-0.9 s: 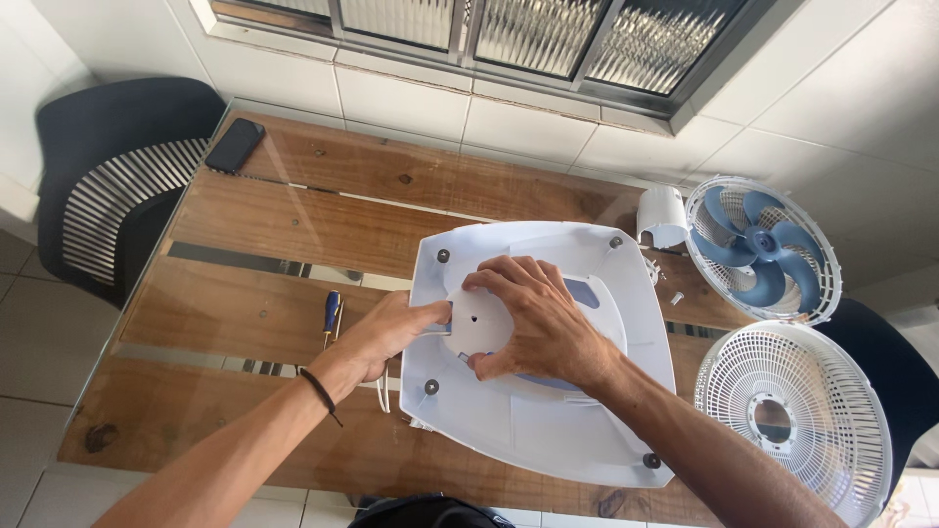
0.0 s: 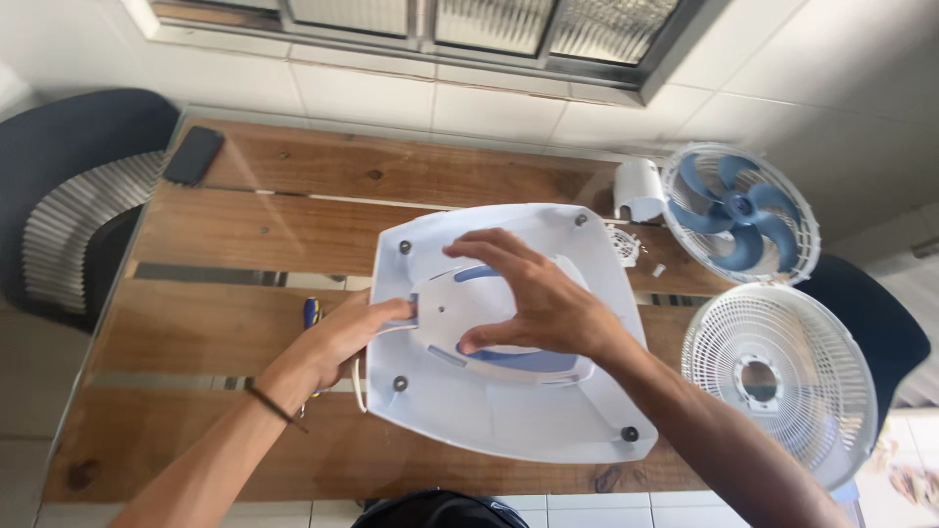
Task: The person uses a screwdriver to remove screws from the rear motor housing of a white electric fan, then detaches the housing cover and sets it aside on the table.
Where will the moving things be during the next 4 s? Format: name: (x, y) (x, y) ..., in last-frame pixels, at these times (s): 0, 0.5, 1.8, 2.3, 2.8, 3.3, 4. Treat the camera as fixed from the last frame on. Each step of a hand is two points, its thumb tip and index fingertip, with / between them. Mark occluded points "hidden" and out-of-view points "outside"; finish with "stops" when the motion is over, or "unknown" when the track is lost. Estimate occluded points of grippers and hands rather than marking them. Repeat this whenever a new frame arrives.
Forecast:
white fan base with blue-trimmed column: (508, 331) (506, 315) (488, 336) (485, 334) (481, 333) stops
left hand: (412, 307)/(424, 314) (404, 306)/(421, 315) (492, 268)/(488, 264) (497, 264)/(489, 261) (486, 253)/(494, 252) stops
right hand: (469, 352)/(457, 258) (555, 338)/(545, 275) (554, 318)/(539, 324) (546, 331)/(533, 323) (551, 369)/(533, 362) (560, 373)/(547, 378) (556, 377)/(536, 371)

